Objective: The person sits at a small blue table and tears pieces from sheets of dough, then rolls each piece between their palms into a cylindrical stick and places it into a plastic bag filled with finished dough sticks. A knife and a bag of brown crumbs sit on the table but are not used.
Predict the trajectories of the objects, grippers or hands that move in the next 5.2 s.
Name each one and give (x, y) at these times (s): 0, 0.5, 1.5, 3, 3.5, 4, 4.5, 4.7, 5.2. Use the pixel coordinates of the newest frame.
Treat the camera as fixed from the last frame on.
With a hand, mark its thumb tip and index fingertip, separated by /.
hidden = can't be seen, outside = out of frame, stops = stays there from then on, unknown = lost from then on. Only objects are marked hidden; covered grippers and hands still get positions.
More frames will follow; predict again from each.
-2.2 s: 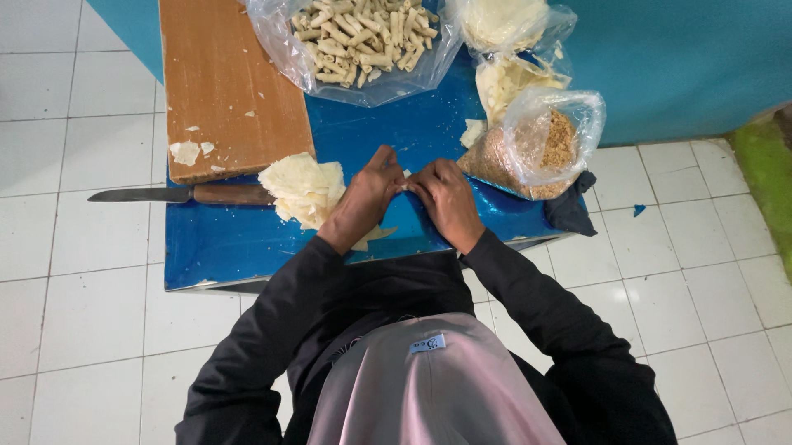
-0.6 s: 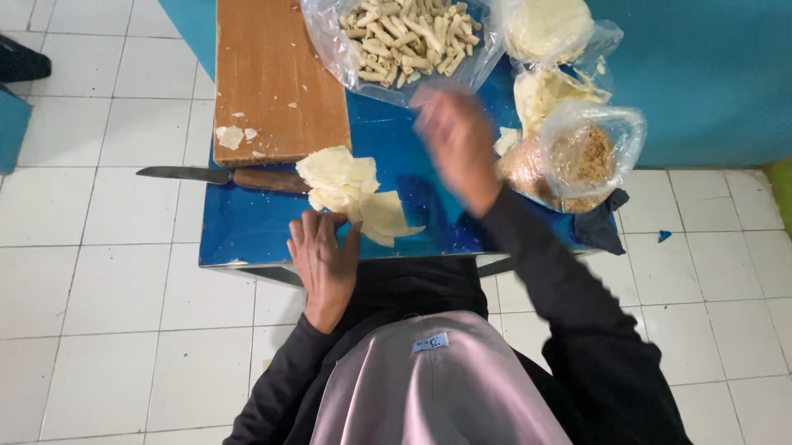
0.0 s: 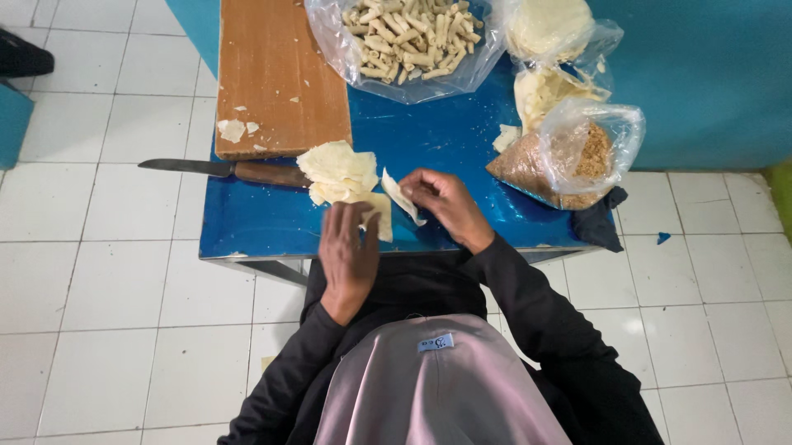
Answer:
thin pale dough sheet with a pointed corner: (400, 197) (411, 199) (370, 180) (438, 179) stops
small torn dough scrap: hidden hidden (471, 150) (512, 139) stops
left hand: (376, 215)/(368, 207) (409, 194)/(400, 188) (351, 182)/(341, 177) (417, 183)/(402, 138) (407, 185)/(394, 143) (415, 192)/(397, 148) (416, 190)/(398, 149) (416, 189)/(412, 156) (419, 189)/(414, 173)
right hand: (402, 189)/(399, 191) (420, 186)/(413, 187) (480, 154)/(477, 149) (525, 176)/(510, 156) (575, 87)/(560, 93) (568, 97)/(543, 98) (465, 176)/(436, 172) (462, 182)/(432, 166) (456, 195)/(426, 168)

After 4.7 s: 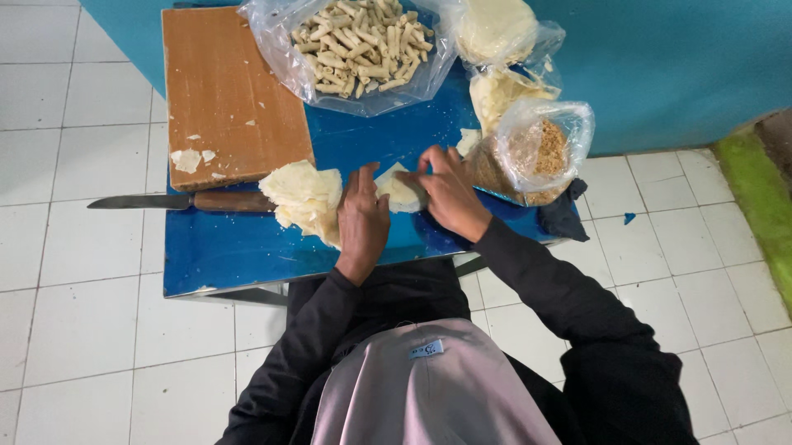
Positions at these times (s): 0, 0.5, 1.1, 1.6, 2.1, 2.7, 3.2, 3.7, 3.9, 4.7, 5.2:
left hand: (383, 198)/(375, 167) (386, 199)/(379, 183) (386, 199)/(380, 185) (376, 203)/(371, 187) (375, 203)/(371, 187) (372, 203)/(370, 186) (372, 203)/(370, 186) (376, 196)/(371, 175) (380, 192)/(375, 172) (391, 211)/(393, 182) (388, 195)/(391, 180)
right hand: (428, 187)/(397, 175) (424, 200)/(391, 177) (561, 99)/(512, 79) (537, 120)/(530, 102) (585, 119)/(562, 97) (554, 125)/(553, 97) (609, 141)/(592, 123) (528, 160)/(529, 160) (531, 143)/(535, 148) (433, 220)/(408, 195) (443, 228)/(420, 218)

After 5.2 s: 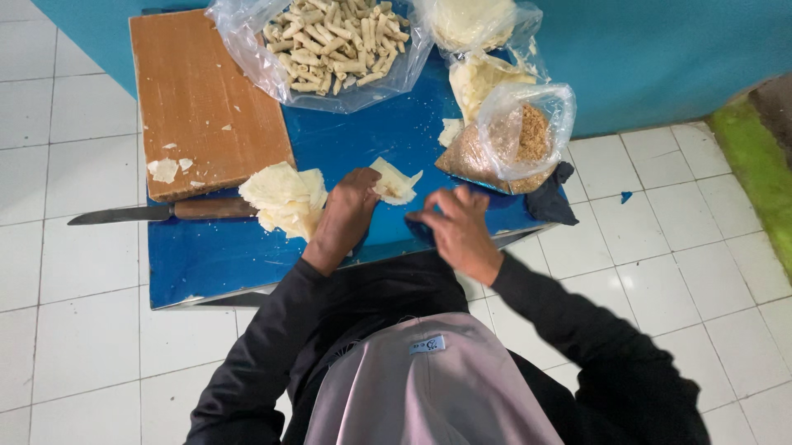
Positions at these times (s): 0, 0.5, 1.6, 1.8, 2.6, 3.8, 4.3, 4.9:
thin pale dough sheet with a pointed corner: (392, 182) (391, 181) (383, 177) (384, 179) (380, 181) (376, 164) hidden hidden
left hand: (375, 191)/(377, 175) (375, 193)/(379, 184) (385, 191)/(380, 185) (382, 185)/(381, 179) (379, 185)/(376, 176) (359, 182)/(359, 172) (369, 169)/(367, 168) (371, 187)/(360, 161)
right hand: (433, 220)/(409, 211) (405, 206)/(398, 187) (391, 189)/(392, 184) (390, 190)/(394, 181) (389, 182)/(392, 178) (391, 167)/(379, 155) (441, 50)/(436, 41) (528, 132)/(526, 135)

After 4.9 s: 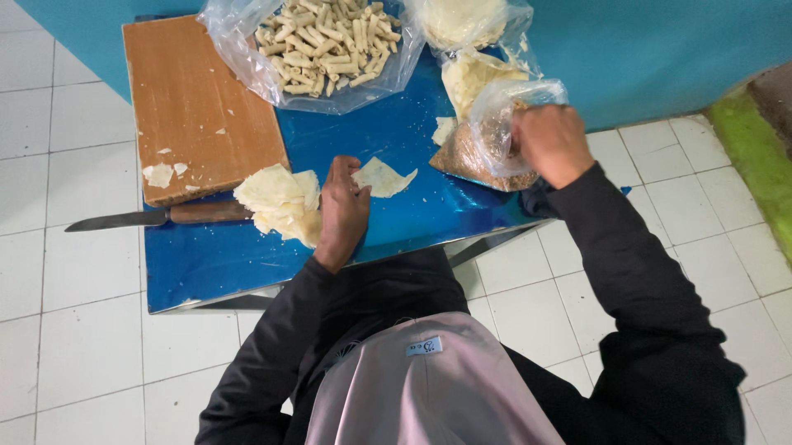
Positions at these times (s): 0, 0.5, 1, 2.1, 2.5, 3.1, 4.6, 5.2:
thin translucent dough sheet: (382, 178) (375, 178) (384, 178) (381, 177) (380, 176) (379, 175) (379, 169) (374, 161)
left hand: (368, 187)/(356, 162) (371, 191)/(365, 165) (377, 193)/(376, 171) (385, 202)/(392, 174) (384, 203)/(381, 176) (374, 176)/(374, 173) (377, 174)/(374, 170) (365, 163)/(370, 156)
right hand: (523, 129)/(521, 132) (375, 182)/(375, 178) (432, 196)/(399, 177) (398, 197)/(393, 169) (395, 188)/(393, 182) (388, 184)/(389, 177) (387, 175)/(387, 168) (398, 173)/(382, 158)

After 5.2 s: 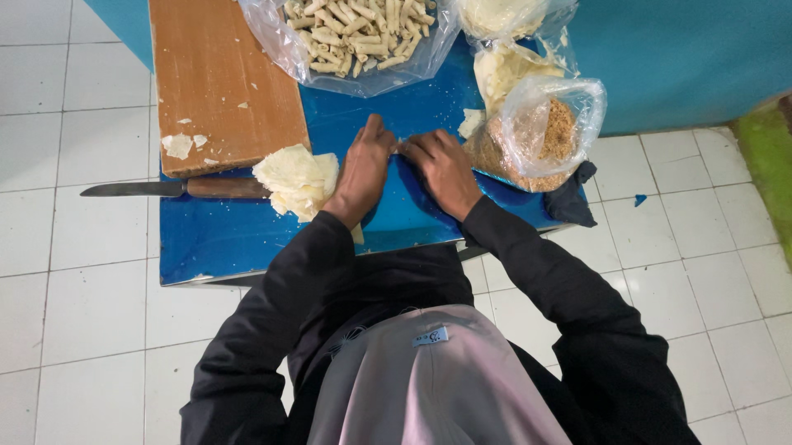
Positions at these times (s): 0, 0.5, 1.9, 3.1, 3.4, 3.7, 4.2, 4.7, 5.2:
thin translucent dough sheet: (397, 147) (404, 123) hidden hidden hidden hidden hidden hidden hidden
thin square dough sheet: hidden (344, 217) (373, 189) (396, 161) stops
pale dough sheet piece: hidden hidden hidden (379, 183) (379, 190) (375, 186) (379, 185) (339, 197) (353, 202)
left hand: (385, 148)/(391, 141) (323, 210)/(307, 209) (347, 203)/(343, 205) (380, 191)/(374, 188) (376, 194)/(373, 191) (369, 199)/(368, 191) (350, 198)/(347, 194) (316, 202)/(313, 191) (345, 207)/(319, 193)
right hand: (417, 161)/(403, 144) (412, 134)/(405, 120) (398, 174)/(391, 176) (394, 194)/(387, 191) (393, 189)/(389, 191) (383, 194)/(384, 191) (414, 179)/(409, 178) (419, 164)/(423, 162) (391, 193)/(389, 184)

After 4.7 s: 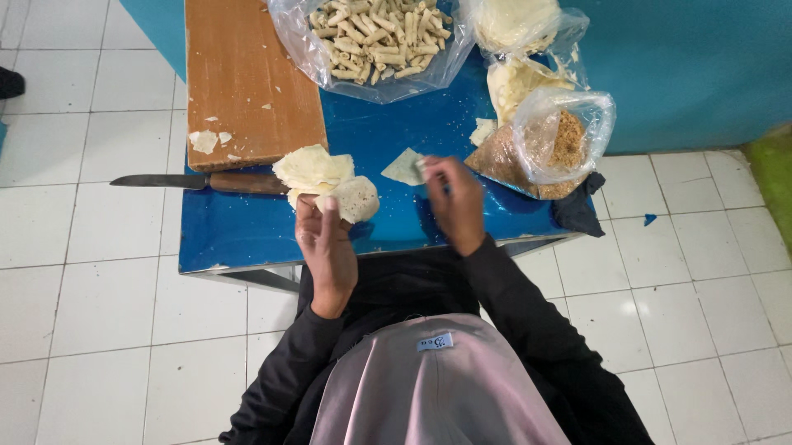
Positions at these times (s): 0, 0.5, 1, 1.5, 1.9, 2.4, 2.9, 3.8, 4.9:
pale dough sheet piece: (353, 199) (365, 204) (367, 202) (416, 208) (409, 184) (415, 181) stops
left hand: (331, 203)/(328, 192) (358, 209)/(334, 195) (360, 207)/(339, 187) (399, 208)/(384, 179) (400, 195)/(387, 163) (394, 195)/(403, 179) (416, 217)/(416, 189) (415, 217)/(410, 190) (402, 205)/(390, 184)
right hand: (431, 172)/(434, 170) (402, 199)/(401, 190) (398, 198)/(398, 184) (425, 199)/(434, 195) (416, 180)/(425, 171) (569, 90)/(540, 85) (546, 88)/(523, 89) (445, 186)/(408, 167) (572, 139)/(562, 141)

